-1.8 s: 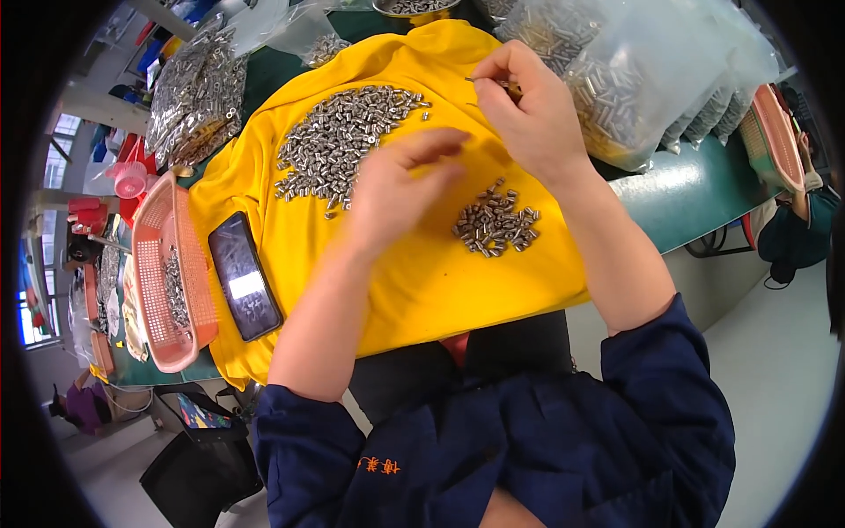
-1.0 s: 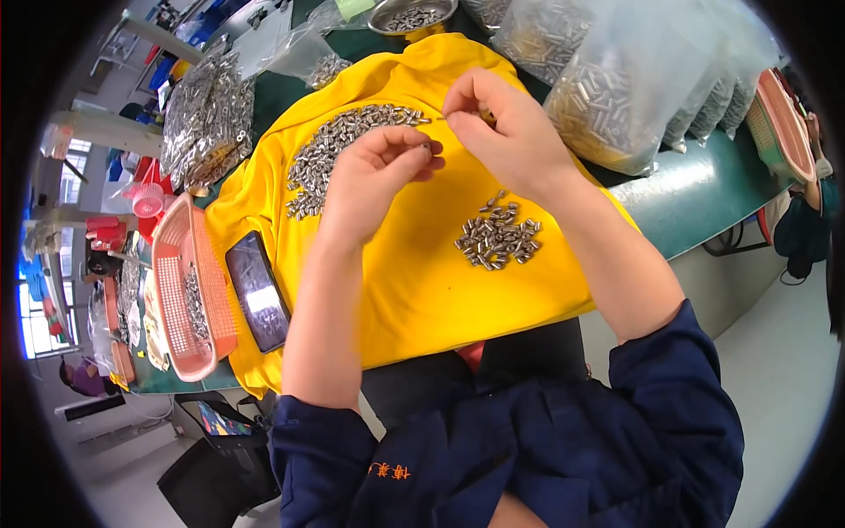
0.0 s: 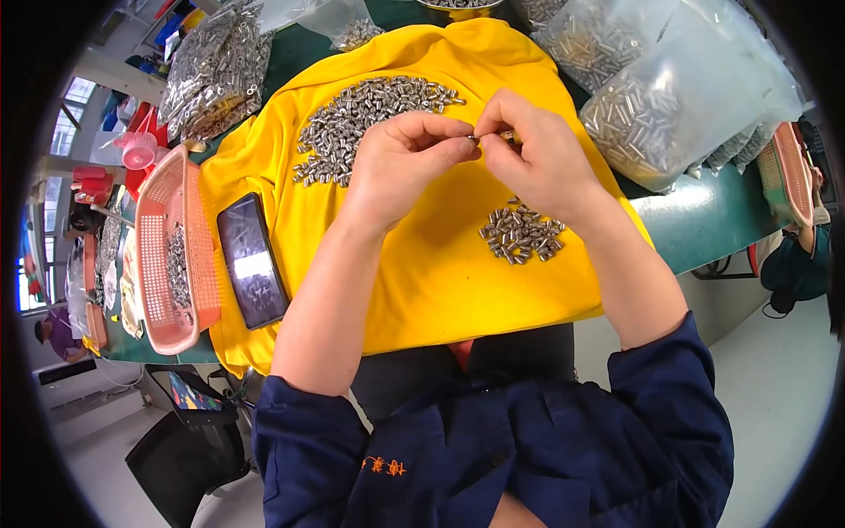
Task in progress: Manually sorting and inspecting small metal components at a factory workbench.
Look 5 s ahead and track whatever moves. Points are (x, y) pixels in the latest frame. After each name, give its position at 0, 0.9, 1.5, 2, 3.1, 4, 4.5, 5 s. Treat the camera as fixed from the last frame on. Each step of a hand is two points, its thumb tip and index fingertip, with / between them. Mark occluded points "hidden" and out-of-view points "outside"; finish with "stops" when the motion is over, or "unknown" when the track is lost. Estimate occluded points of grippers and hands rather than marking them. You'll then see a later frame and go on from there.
thin metal hand tool with wrapped grip: (507, 137) (519, 124) (506, 139) (488, 131) (510, 75) hidden hidden hidden
small silver metal sleeve: (473, 140) (459, 131) (471, 142) (461, 140) (469, 67) hidden hidden hidden
left hand: (463, 145)/(466, 130) (447, 134)/(447, 122) (459, 147)/(458, 133) (450, 143)/(452, 136) (460, 78)/(452, 42) (637, 370)/(644, 373) (643, 356)/(648, 363) (640, 375)/(640, 383)
right hand: (490, 141)/(490, 132) (495, 126)/(493, 119) (490, 144)/(489, 137) (474, 137)/(477, 128) (515, 72)/(515, 62) unknown

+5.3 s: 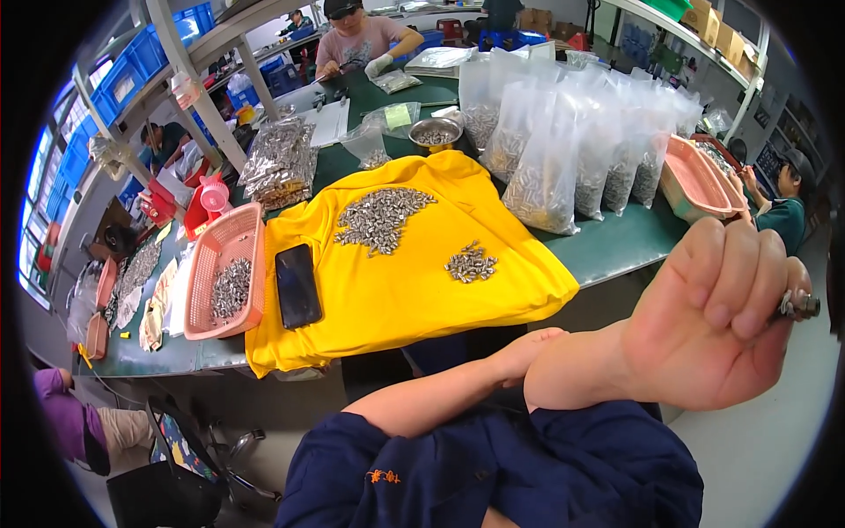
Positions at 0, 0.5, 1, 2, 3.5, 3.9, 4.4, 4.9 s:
thin metal hand tool with wrapped grip: (795, 305) (781, 289) (730, 242) (651, 208) (459, 205) (467, 199) (461, 204) (457, 207)
left hand: (569, 341)/(573, 348) (566, 334)/(571, 342) (567, 351)/(574, 350) (564, 346)/(570, 353) (436, 215)/(439, 210) (426, 210)/(427, 202) (434, 215)/(435, 206) (435, 216)/(436, 209)
right hand: (785, 324)/(788, 309) (772, 309)/(776, 294) (735, 273)/(728, 241) (649, 216)/(651, 219) (449, 209)/(450, 207) (456, 200)/(455, 196) (454, 206)/(453, 202) (449, 211)/(450, 205)

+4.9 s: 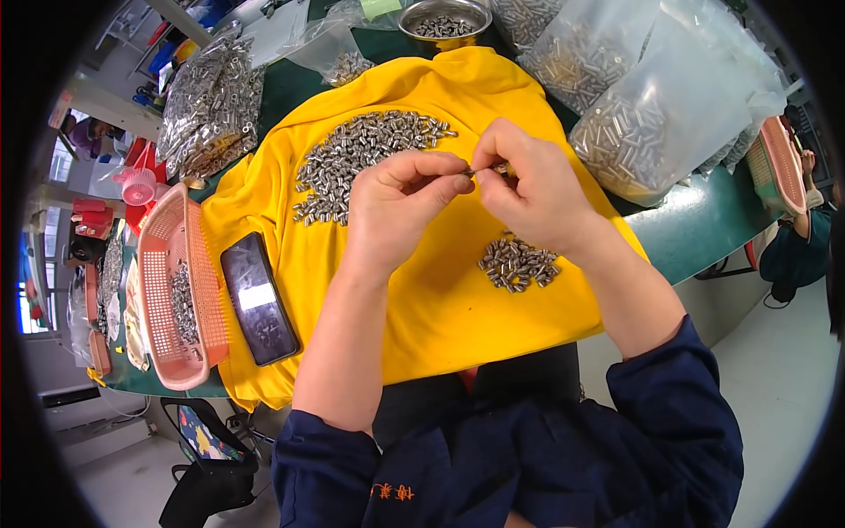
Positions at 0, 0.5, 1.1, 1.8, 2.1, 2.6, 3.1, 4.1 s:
thin metal hand tool with wrapped grip: (500, 169) (497, 169) (520, 153) (513, 159) (510, 154) (510, 160) (511, 157) hidden
left hand: (457, 179)/(459, 166) (460, 181)/(463, 163) (454, 180)/(456, 165) (447, 173)/(454, 161) (444, 166)/(453, 151) (447, 168)/(456, 151) (447, 167)/(452, 151) (440, 77)/(439, 70)
right hand: (486, 175)/(487, 163) (486, 170)/(484, 163) (503, 150)/(506, 144) (496, 159)/(494, 155) (484, 154)/(479, 149) (490, 164)/(486, 158) (493, 162)/(488, 155) (487, 154)/(490, 144)

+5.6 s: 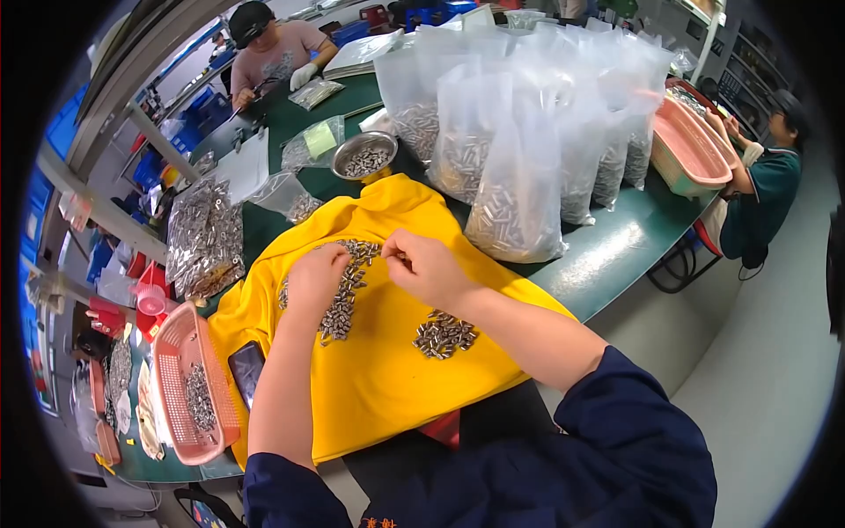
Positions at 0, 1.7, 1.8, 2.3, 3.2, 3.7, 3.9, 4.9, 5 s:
thin metal hand tool with wrapped grip: (400, 256) (407, 274) (406, 274) (408, 272) (407, 268) (404, 273) (403, 275) (411, 269) (410, 270)
left hand: (346, 256)/(342, 257) (385, 284)/(385, 276) (386, 284)/(387, 279) (389, 285)/(388, 274) (371, 283)/(372, 273) (378, 282)/(378, 273) (376, 281)/(379, 271) (376, 288)/(373, 276) (377, 288)/(374, 276)
right hand: (393, 258)/(392, 253) (401, 280)/(397, 273) (398, 279)/(394, 272) (401, 277)/(400, 271) (394, 274)/(390, 270) (394, 277)/(394, 272) stops

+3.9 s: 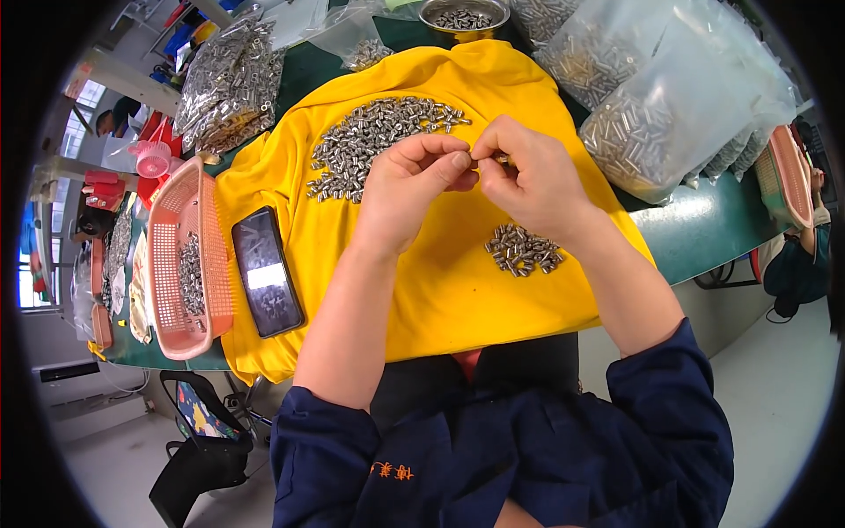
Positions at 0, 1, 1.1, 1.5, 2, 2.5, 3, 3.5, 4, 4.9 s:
thin metal hand tool with wrapped grip: (502, 160) (519, 156) (518, 156) (506, 161) (508, 156) (522, 152) (515, 159) (509, 162) stops
left hand: (460, 157)/(465, 146) (460, 167)/(460, 150) (462, 167)/(461, 150) (464, 172)/(464, 155) (470, 167)/(469, 150) (452, 163)/(453, 146) (457, 170)/(462, 153) (461, 171)/(466, 155) (452, 158)/(457, 141) (456, 176)/(455, 155)
right hand: (488, 162)/(489, 154) (499, 159)/(500, 151) (497, 161)/(500, 153) (490, 169)/(497, 158) (491, 161)/(496, 151) (502, 155)/(503, 143) (498, 165)/(502, 154) (493, 171)/(500, 158) (496, 167)/(495, 157) (487, 170)/(494, 162)

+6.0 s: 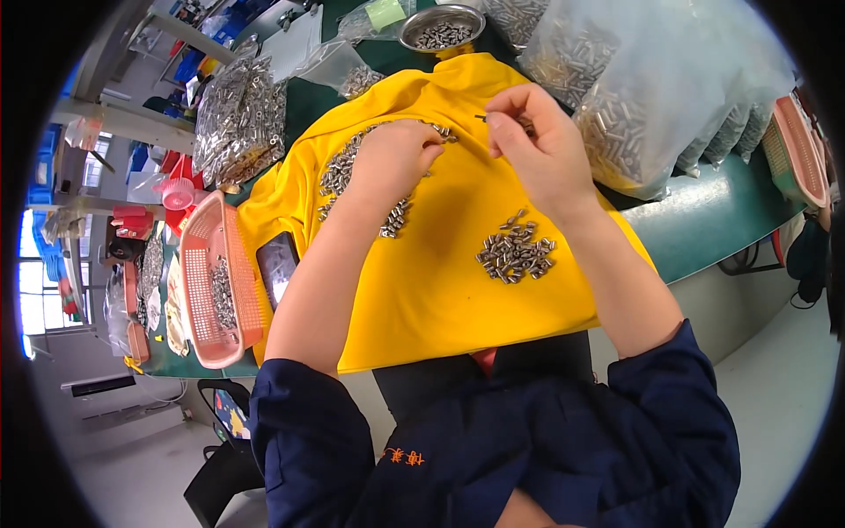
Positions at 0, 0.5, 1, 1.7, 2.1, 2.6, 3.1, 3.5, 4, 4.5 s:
thin metal hand tool with wrapped grip: (520, 121) (499, 137) (490, 164) (483, 177) (472, 188) (485, 169) (482, 179) (501, 158) (531, 123) (504, 158)
small silver metal sleeve: hidden hidden (450, 177) (454, 181) (450, 186) (442, 173) (454, 182) (431, 171) hidden hidden
left hand: (439, 151)/(440, 143) (437, 149)/(436, 143) (435, 181)/(441, 166) (442, 182)/(447, 171) (448, 190)/(454, 177) (431, 176)/(436, 163) (442, 183)/(444, 172) (433, 173)/(434, 167) (449, 137)/(454, 125) (448, 170)/(450, 160)
right hand: (496, 120)/(494, 117) (477, 138)/(471, 133) (469, 172)/(470, 166) (470, 183)/(473, 174) (464, 185)/(466, 180) (467, 174)/(470, 166) (468, 183)/(470, 176) (483, 152)/(483, 144) (510, 119)/(512, 112) (487, 160)/(486, 154)

